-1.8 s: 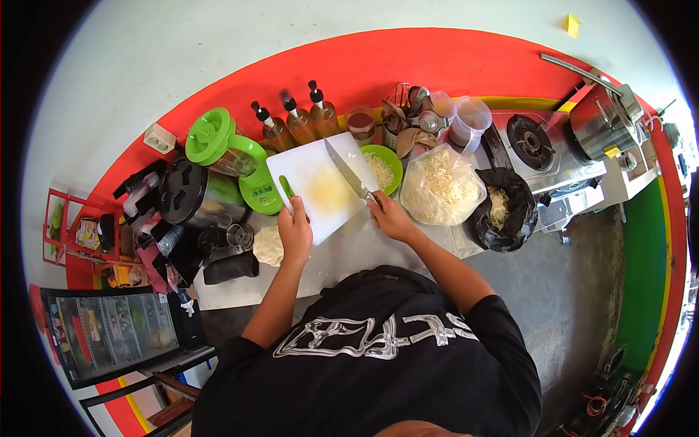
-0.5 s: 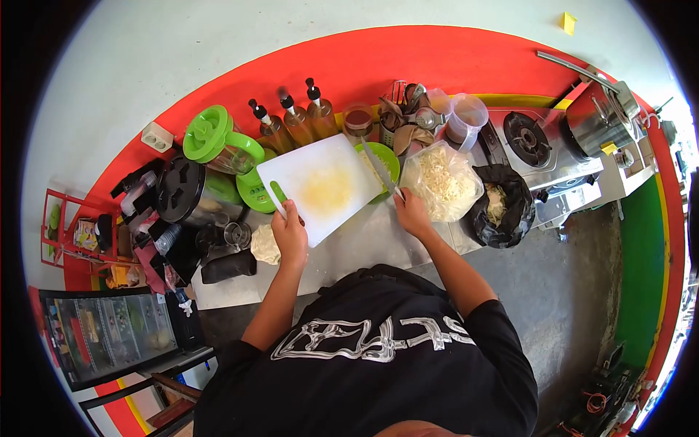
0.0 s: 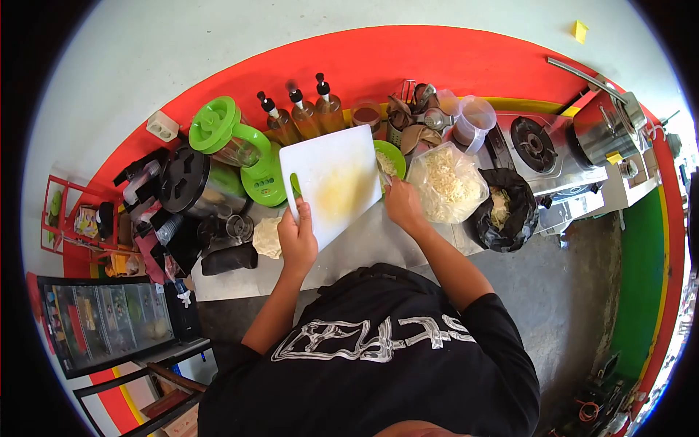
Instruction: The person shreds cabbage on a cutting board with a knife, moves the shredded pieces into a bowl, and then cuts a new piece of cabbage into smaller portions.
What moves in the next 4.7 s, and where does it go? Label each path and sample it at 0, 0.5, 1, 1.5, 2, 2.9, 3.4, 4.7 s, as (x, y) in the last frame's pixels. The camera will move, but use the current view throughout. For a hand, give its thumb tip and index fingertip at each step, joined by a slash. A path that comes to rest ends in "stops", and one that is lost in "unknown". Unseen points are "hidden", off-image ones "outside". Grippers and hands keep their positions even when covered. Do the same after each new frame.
white cutting board: (333, 184) (317, 192) (329, 191) (316, 188) (319, 191) (338, 253) (350, 246) (350, 246)
kitchen knife: (383, 175) (388, 176) (383, 187) (406, 206) (395, 191) (376, 234) (381, 237) (353, 249)
chunk of cabbage: (268, 237) (268, 237) (268, 237) (268, 237) (268, 237) (268, 237) (268, 237) (325, 256)
left hand: (304, 202)/(311, 207) (280, 213)/(292, 214) (299, 222)/(307, 216) (281, 210)/(292, 211) (280, 218)/(293, 222) (299, 269)/(308, 270) (294, 257)/(285, 249) (318, 266)/(320, 244)
right hand: (387, 187)/(391, 184) (400, 185)/(396, 197) (385, 184)/(383, 198) (410, 205)/(408, 220) (405, 204)/(406, 216) (389, 255)/(391, 253) (392, 261)/(399, 257) (374, 275)/(379, 267)

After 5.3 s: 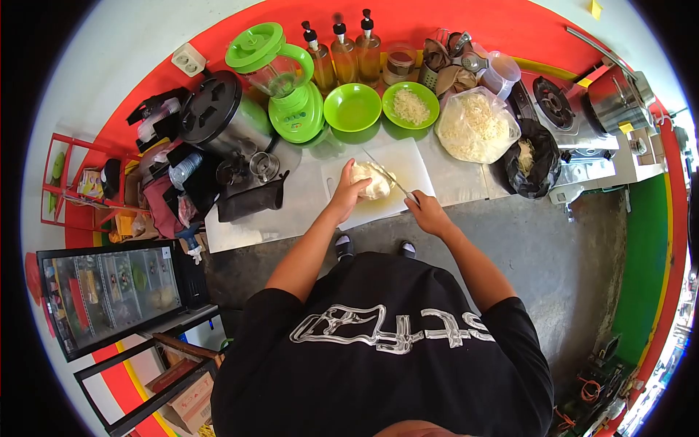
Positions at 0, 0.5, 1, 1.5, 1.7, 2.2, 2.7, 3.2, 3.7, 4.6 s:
kitchen knife: (391, 179) (385, 162) (402, 186) (399, 183) (397, 176) (397, 177) (399, 179) (397, 179) (398, 180) (389, 172)
chunk of cabbage: (371, 180) (377, 170) (393, 180) (393, 176) (394, 174) (392, 174) (394, 174) (392, 174) (391, 172) (372, 177)
left hand: (372, 191)/(359, 162) (379, 169)/(366, 148) (399, 168)/(392, 159) (394, 169)/(390, 159) (395, 169)/(391, 160) (393, 170)/(388, 160) (395, 168)/(388, 158) (393, 168)/(386, 158) (393, 166)/(387, 157) (365, 169)/(358, 161)
right hand: (407, 201)/(412, 200) (391, 188)/(400, 190) (403, 205)/(412, 206) (404, 211)/(410, 209) (402, 204)/(406, 199) (405, 211)/(410, 205) (409, 210)/(413, 208) (408, 208)/(411, 206) (408, 205)/(412, 204) (401, 196)/(411, 196)

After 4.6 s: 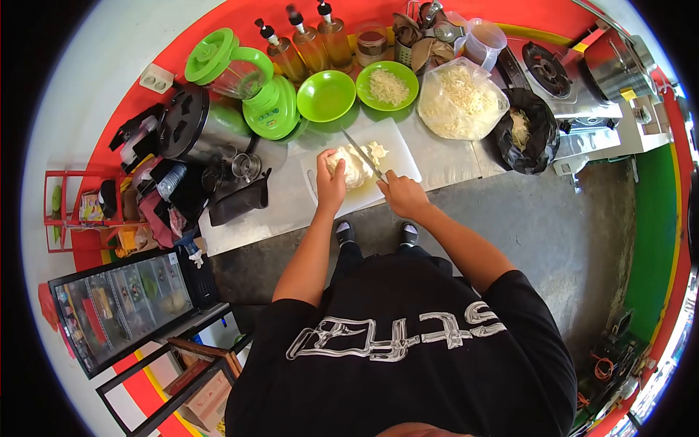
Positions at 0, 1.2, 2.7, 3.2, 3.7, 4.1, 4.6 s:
kitchen knife: (367, 160) (363, 152) (356, 145) (355, 143) (352, 163) (361, 175) (378, 188)
left hand: (340, 160)/(333, 152) (357, 185)/(338, 154) (362, 179)/(334, 147) (360, 178)/(331, 148) (353, 169)/(328, 151) (349, 174)/(326, 154) (348, 179)/(322, 149)
right hand: (381, 184)/(393, 183) (371, 178)/(383, 186) (370, 167)/(384, 171) (366, 163)/(378, 167) (373, 185)/(386, 182) (385, 197)/(398, 195) (402, 210)/(416, 207)

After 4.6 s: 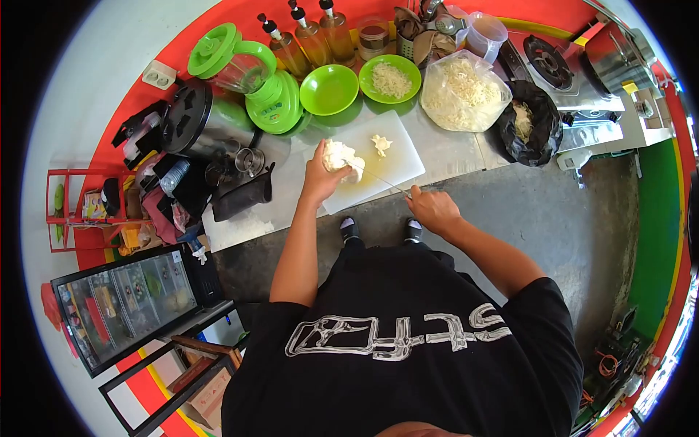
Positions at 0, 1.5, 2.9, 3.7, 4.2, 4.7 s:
kitchen knife: (382, 179) (380, 175) (380, 169) (378, 166) (387, 161) (383, 171)
left hand: (352, 171)/(325, 141) (353, 166)/(325, 137) (348, 162)/(336, 137) (358, 168)/(332, 142) (355, 167)/(335, 141) (350, 163)/(344, 150)
right hand: (407, 201)/(420, 199) (408, 201)/(416, 200) (406, 193)/(410, 190) (412, 189)/(415, 189) (422, 179)/(425, 178) (416, 192)/(418, 190)

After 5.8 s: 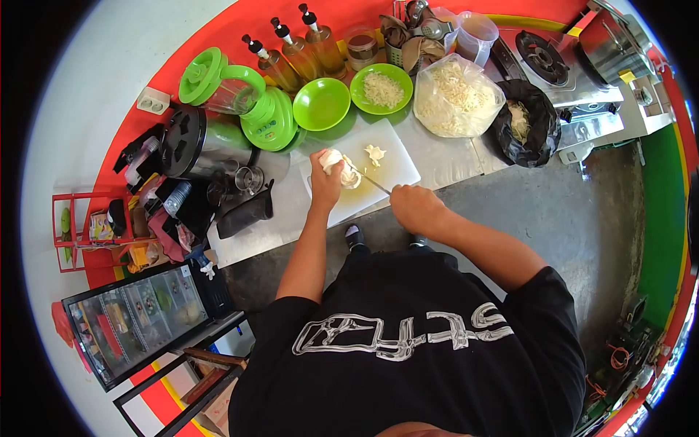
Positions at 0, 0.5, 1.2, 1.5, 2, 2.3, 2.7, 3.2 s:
chunk of cabbage: (339, 168) (336, 164) (339, 157) (337, 159) (341, 161) stops
left hand: (341, 161)/(327, 150) (330, 154)/(325, 146) (349, 158)/(324, 139) (335, 151)/(322, 141) (336, 149)/(332, 143) (346, 144)/(329, 136) (349, 145)/(328, 135) (336, 145)/(328, 139)

